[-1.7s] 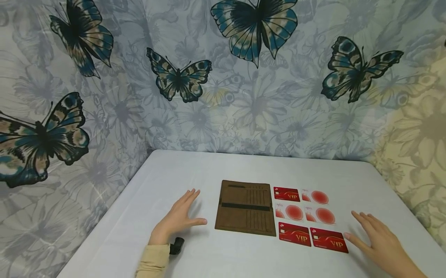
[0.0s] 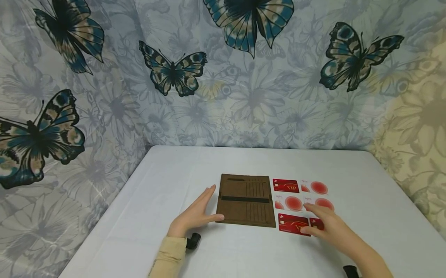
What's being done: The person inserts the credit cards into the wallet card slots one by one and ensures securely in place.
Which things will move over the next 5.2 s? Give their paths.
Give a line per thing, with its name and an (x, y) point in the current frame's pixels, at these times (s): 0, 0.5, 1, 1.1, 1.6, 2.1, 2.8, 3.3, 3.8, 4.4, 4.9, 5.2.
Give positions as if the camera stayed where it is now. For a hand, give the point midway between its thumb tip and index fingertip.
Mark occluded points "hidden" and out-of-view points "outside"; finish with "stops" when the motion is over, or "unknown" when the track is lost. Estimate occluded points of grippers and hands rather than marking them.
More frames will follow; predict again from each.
red VIP card: (294, 224) (294, 224) (294, 224) (294, 224) (294, 224) (294, 223) (293, 225) (294, 225) (292, 228) (289, 227) (278, 213) (272, 210)
right hand: (308, 220) (302, 225) (302, 226) (303, 226) (305, 227) (305, 227) (305, 229) (305, 229) (305, 226) (302, 222) (291, 208) (286, 206)

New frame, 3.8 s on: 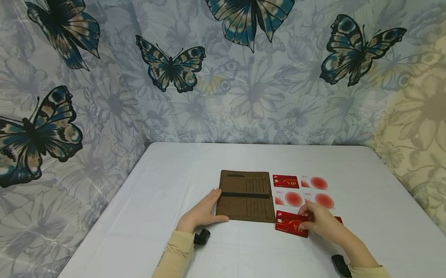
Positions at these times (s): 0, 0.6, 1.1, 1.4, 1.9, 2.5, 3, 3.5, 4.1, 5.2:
red VIP card: (292, 224) (289, 223) (278, 209) (272, 206) (265, 204) (261, 206) (260, 209) (258, 208) (255, 208) (250, 207)
right hand: (305, 221) (302, 218) (291, 204) (286, 202) (278, 200) (274, 201) (273, 203) (270, 203) (264, 202) (255, 202)

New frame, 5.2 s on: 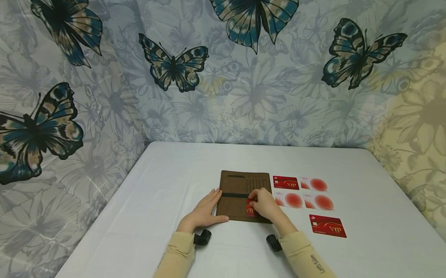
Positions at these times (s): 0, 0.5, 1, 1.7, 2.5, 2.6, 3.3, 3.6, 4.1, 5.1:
right hand: (256, 203) (259, 203) (264, 212) (262, 215) (262, 214) (262, 214) (260, 215) (257, 215) (257, 215) (254, 215)

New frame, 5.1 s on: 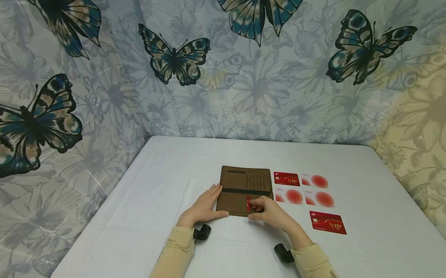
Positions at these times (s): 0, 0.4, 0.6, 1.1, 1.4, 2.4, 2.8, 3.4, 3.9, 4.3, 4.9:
right hand: (254, 211) (254, 211) (254, 211) (262, 211) (275, 209) (334, 212) (340, 218) (338, 222) (337, 224) (338, 225) (340, 221)

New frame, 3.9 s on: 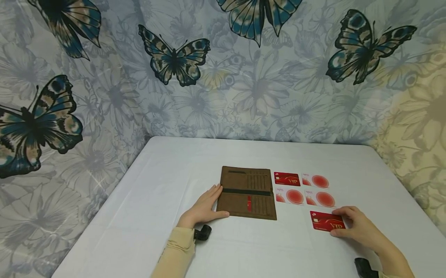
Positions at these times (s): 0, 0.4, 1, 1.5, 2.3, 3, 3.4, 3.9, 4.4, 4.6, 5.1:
red VIP card: (328, 222) (330, 222) (330, 223) (328, 223) (309, 212) (288, 197) (275, 198) (267, 198) (266, 199) stops
right hand: (338, 224) (339, 225) (340, 221) (340, 219) (324, 206) (303, 192) (288, 193) (280, 194) (279, 196) (280, 197) (280, 199)

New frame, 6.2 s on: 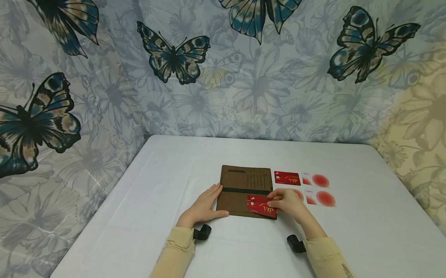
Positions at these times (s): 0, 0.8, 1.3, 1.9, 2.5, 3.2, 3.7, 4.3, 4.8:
red VIP card: (264, 206) (262, 204) (260, 204) (261, 205) (261, 205) (258, 204) stops
right hand: (274, 202) (268, 199) (266, 199) (274, 198) (277, 209) (269, 210) (266, 209) stops

